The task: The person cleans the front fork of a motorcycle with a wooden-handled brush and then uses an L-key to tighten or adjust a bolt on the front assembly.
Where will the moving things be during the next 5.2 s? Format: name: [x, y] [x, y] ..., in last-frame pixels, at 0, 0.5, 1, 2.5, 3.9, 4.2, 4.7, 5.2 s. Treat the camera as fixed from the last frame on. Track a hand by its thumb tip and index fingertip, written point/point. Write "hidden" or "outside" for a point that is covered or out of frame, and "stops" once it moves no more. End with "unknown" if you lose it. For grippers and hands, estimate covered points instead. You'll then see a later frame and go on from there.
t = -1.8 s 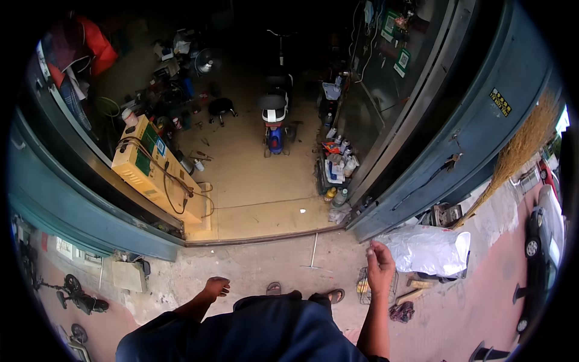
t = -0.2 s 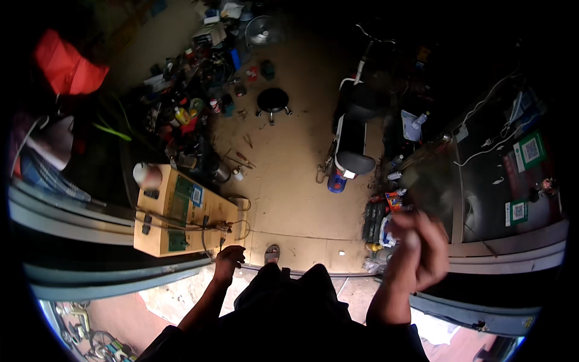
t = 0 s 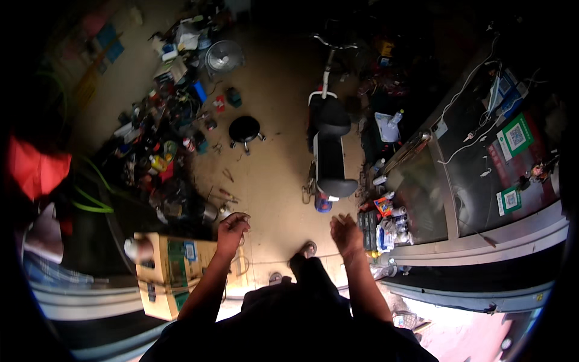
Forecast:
electric scooter with red front fender: [328, 127] [328, 127] [329, 127] [315, 137] [328, 150] [326, 141] [326, 154] [326, 138]
left hand: [245, 222]/[250, 219] [251, 157]/[256, 155] [285, 68]/[283, 61] [279, 50]/[278, 45] [295, 68]/[293, 67] [287, 48]/[286, 48] [308, 34]/[310, 33] [318, 34]/[321, 33]
right hand: [351, 213]/[341, 214] [327, 185]/[324, 194] [327, 189]/[324, 193] [317, 206]/[322, 204] [324, 230]/[323, 227] [323, 240]/[324, 236] [341, 206]/[339, 208] [367, 95]/[380, 90]

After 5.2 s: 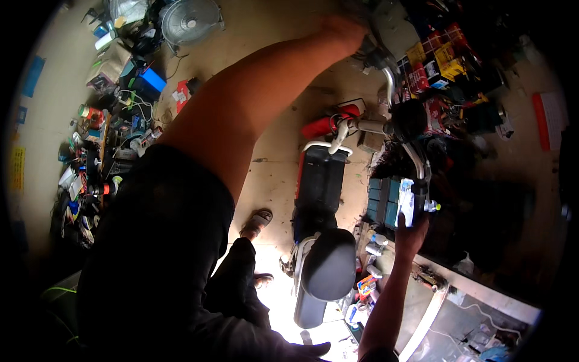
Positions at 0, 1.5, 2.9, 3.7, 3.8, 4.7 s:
electric scooter with red front fender: [321, 199] [303, 266] [299, 286] [303, 284] [303, 280] [301, 278]
yellow tape roll: hidden hidden hidden [250, 210] [251, 213] [314, 209]
left hand: [354, 35]/[360, 32] [249, 337]/[245, 325] [258, 306]/[283, 289] [272, 225]/[260, 223] [277, 220]/[264, 224] [336, 211]/[332, 220]
right hand: [404, 219]/[428, 216] [412, 276]/[414, 269] [317, 327]/[322, 331] [267, 303]/[279, 295] [257, 312]/[268, 303] [308, 240]/[343, 262]

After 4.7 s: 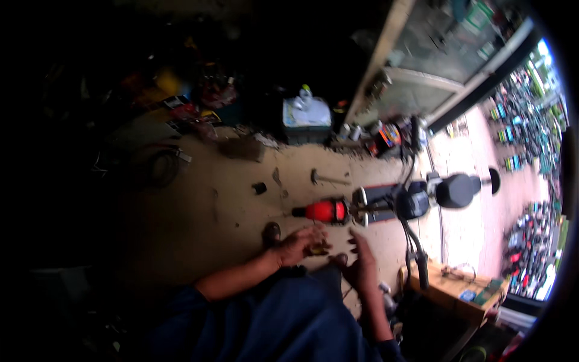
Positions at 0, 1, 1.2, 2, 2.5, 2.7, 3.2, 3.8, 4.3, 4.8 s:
yellow tape roll: [318, 246] [210, 111] [214, 91] [219, 85] stops
wooden-handled brush: hidden hidden hidden hidden hidden hidden hidden [283, 116] [266, 127] [239, 214]
left hand: [316, 233]/[324, 229] [210, 107]/[210, 105] [213, 88]/[213, 84] [229, 168]/[229, 166] [217, 171]/[220, 167] [217, 172]/[221, 168] [216, 178]/[219, 174] [220, 170]/[223, 167] [219, 174]/[221, 172] [209, 211]/[210, 211]
right hand: [338, 257]/[353, 232] [260, 177]/[265, 170] [247, 162]/[254, 158] [274, 125]/[279, 121] [259, 132]/[259, 126] [256, 136]/[257, 131] [277, 124]/[281, 121] [270, 121]/[273, 121] [254, 127]/[256, 122] [230, 227]/[231, 229]

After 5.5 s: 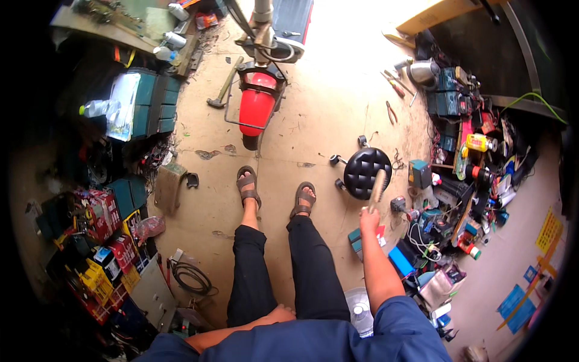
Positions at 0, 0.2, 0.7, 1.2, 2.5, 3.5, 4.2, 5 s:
electric scooter with red front fender: [276, 41] [276, 41] [276, 41] [276, 41] [274, 28] [272, 28] [275, 26] [267, 27]
wooden-handled brush: [377, 190] [390, 186] [379, 148] [308, 213] [299, 124] [279, 43] [251, 27] [253, 27]
black round rolling stool: [367, 174] [367, 174] [356, 174] [294, 229] hidden hidden hidden hidden
left hand: [289, 323]/[288, 321] [286, 308]/[287, 305] [316, 220]/[313, 207] [312, 186]/[312, 174] [282, 117]/[279, 117] [282, 124]/[270, 124] [260, 119]/[243, 126] [262, 118]/[246, 126]
right hand: [364, 207]/[367, 210] [380, 197]/[383, 199] [373, 162]/[375, 159] [306, 217]/[307, 208] [299, 153]/[307, 132] [300, 71]/[292, 49] [277, 38]/[267, 29] [273, 32]/[267, 26]

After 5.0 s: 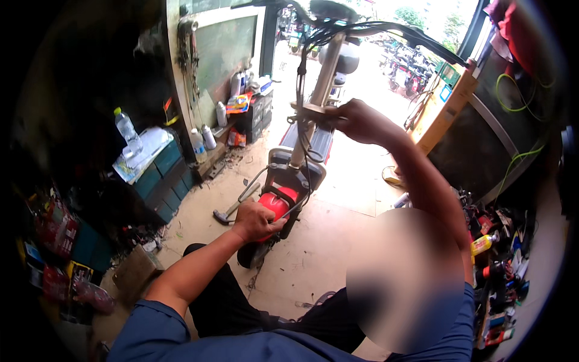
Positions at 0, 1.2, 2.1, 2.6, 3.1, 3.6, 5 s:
wooden-handled brush: [317, 113] [316, 112] [338, 117] [321, 135] [338, 115] [322, 131] [328, 122]
left hand: [288, 222]/[268, 226] [290, 223]/[269, 227] [294, 222]/[281, 222] stops
right hand: [332, 119]/[326, 117] [330, 134]/[319, 121] [334, 134]/[327, 134] [317, 149]/[321, 138] [330, 132]/[327, 126] [311, 151]/[323, 138] [311, 159]/[326, 140]

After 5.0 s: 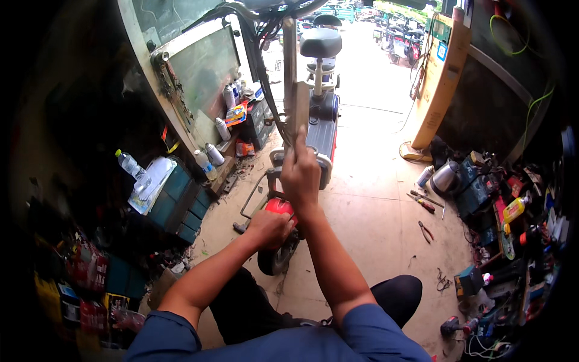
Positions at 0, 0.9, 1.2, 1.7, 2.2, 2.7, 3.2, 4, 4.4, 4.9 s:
wooden-handled brush: [299, 116] [301, 121] [303, 124] [295, 133] [322, 105] [301, 132] [286, 112] [311, 145] [307, 108] [300, 129]
left hand: [292, 225]/[281, 228] [291, 228]/[284, 226] [293, 224]/[285, 222] [289, 227]/[282, 227] [292, 225]/[281, 227] [291, 225]/[280, 229] [292, 225]/[283, 227] [305, 224]/[302, 228] [302, 224]/[296, 228] [299, 226]/[290, 229]
right hand: [292, 159]/[302, 135] [292, 160]/[304, 136] [288, 159]/[302, 138] [290, 158]/[302, 139] [300, 140]/[308, 125] [299, 160]/[304, 140] [292, 161]/[296, 134] [315, 181]/[317, 153] [311, 128]/[306, 125] [299, 151]/[302, 133]

